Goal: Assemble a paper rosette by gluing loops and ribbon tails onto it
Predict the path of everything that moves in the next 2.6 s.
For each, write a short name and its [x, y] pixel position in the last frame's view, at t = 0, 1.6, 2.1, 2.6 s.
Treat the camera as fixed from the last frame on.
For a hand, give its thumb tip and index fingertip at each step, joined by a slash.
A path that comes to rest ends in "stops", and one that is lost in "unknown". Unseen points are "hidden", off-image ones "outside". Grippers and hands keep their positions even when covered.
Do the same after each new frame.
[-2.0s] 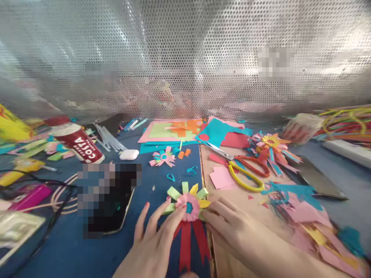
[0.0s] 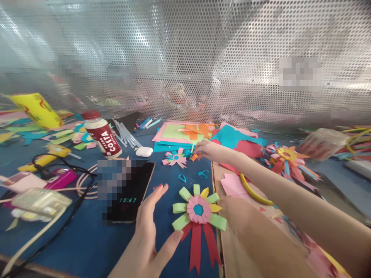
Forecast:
orange paper loop: [194, 158] hidden hidden [209, 229]
left hand: [163, 203]/[159, 178] [164, 200]/[174, 186] [170, 202]/[168, 181] [166, 206]/[170, 187]

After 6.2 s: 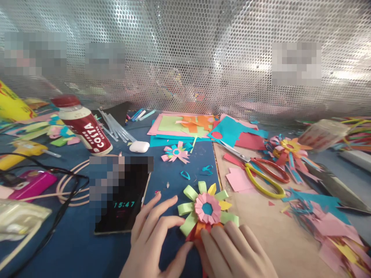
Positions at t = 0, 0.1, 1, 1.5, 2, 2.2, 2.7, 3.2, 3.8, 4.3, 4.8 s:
light green paper loop: [230, 219] [230, 219] [228, 219] [229, 219] [232, 219] [243, 220] [251, 233] [255, 183] [238, 169] [228, 161] [226, 162]
scissors with red and yellow handles: [251, 166] [251, 166] [251, 166] [251, 166] [251, 166] [251, 166] [251, 166] [259, 167] [250, 161] [270, 153] [282, 143]
left hand: [180, 239]/[179, 227] [180, 238]/[180, 226] [191, 245]/[195, 235] [205, 241]/[218, 236] [193, 230]/[203, 225] [178, 221]/[182, 212] [268, 225]/[255, 201] [274, 186]/[264, 173] [247, 165]/[237, 155] [234, 157]/[230, 146] [231, 155]/[227, 150]

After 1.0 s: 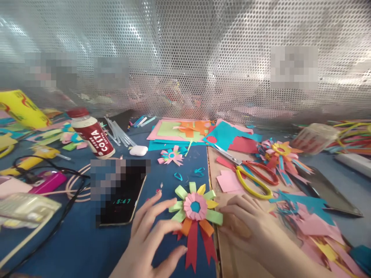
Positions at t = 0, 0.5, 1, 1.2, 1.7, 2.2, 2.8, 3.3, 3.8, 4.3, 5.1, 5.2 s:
light green paper loop: [214, 217] [215, 217] [218, 217] [227, 217] [227, 226] [233, 183] [221, 170] [212, 163] [209, 163] [202, 161] [231, 140] [243, 136]
scissors with red and yellow handles: [243, 168] [243, 168] [243, 168] [243, 168] [243, 168] [248, 170] [242, 164] [257, 156] [266, 146] [260, 154] [257, 180] [258, 180]
left hand: [176, 237]/[180, 227] [190, 234]/[202, 230] [178, 223]/[187, 219] [163, 213]/[167, 206] [236, 216]/[232, 198] [245, 184]/[242, 173] [226, 166]/[220, 158] [214, 159]/[213, 150] [210, 157]/[209, 153] [209, 155]/[205, 154] [241, 147]/[232, 129] [253, 143]/[241, 121]
right hand: [225, 226]/[218, 214] [226, 223]/[221, 218] [230, 223]/[229, 222] [240, 223]/[237, 223] [250, 222]/[236, 227] [261, 166]/[263, 169] [250, 171]/[258, 173] [273, 169]/[269, 162] [264, 170]/[265, 160] [259, 165]/[254, 170] [255, 193]/[254, 197] [257, 197]/[255, 196]

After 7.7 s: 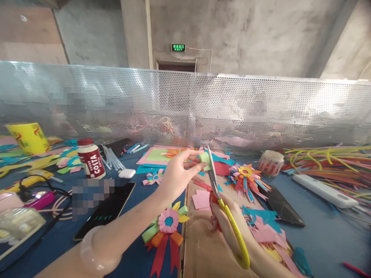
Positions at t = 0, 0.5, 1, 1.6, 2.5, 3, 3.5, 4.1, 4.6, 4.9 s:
left hand: [206, 164]/[204, 154] [206, 164]/[205, 154] [207, 165]/[207, 155] [207, 164]/[207, 151] [199, 167]/[198, 155] [200, 167]/[199, 156] [198, 162]/[197, 155] stops
right hand: [212, 204]/[212, 210] [211, 204]/[213, 211] [213, 206]/[214, 211] [214, 196]/[216, 205] [206, 203]/[206, 206] [206, 205]/[206, 209] [206, 206]/[205, 209] [206, 206]/[206, 210] [207, 205]/[206, 209] [206, 204]/[204, 204]

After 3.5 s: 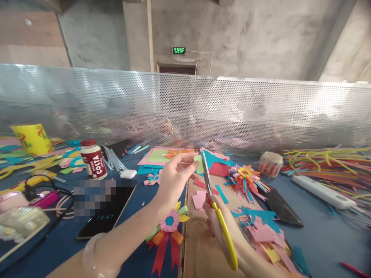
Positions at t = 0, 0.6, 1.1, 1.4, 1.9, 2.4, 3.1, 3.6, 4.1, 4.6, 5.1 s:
scissors with red and yellow handles: [213, 201] [213, 201] [214, 201] [214, 201] [215, 201] [215, 202] [222, 196] stops
left hand: [198, 162]/[197, 156] [199, 162]/[198, 156] [200, 162]/[200, 156] [200, 162]/[200, 156] [203, 163]/[201, 157] [204, 162]/[203, 157] [197, 167]/[199, 157] [188, 164]/[199, 166] [191, 171]/[198, 163] [193, 174]/[201, 168] [194, 174]/[201, 167]
right hand: [206, 205]/[205, 208] [206, 206]/[206, 209] [207, 204]/[206, 209] [206, 204]/[203, 204] [206, 206]/[204, 206] [208, 203]/[206, 210] [211, 195]/[209, 199] unknown

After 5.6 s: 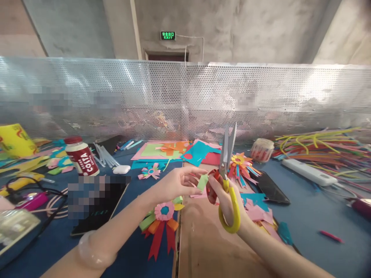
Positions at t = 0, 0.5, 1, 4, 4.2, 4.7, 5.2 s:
light green paper loop: [202, 182] [205, 185] [202, 189] [188, 162] [189, 159] [193, 165] [195, 163]
scissors with red and yellow handles: [224, 178] [228, 179] [216, 194] [229, 208] [217, 214] [213, 212] [212, 212]
left hand: [202, 194]/[209, 173] [205, 196]/[210, 176] [202, 175]/[206, 196] [186, 160]/[187, 163] [185, 163]/[186, 167] [190, 168]/[191, 173] [191, 170]/[192, 173]
right hand: [209, 177]/[213, 189] [211, 180]/[212, 185] [207, 195]/[211, 194] [210, 210]/[215, 216] [204, 212]/[211, 222] [199, 209]/[203, 218] [199, 208]/[204, 218]

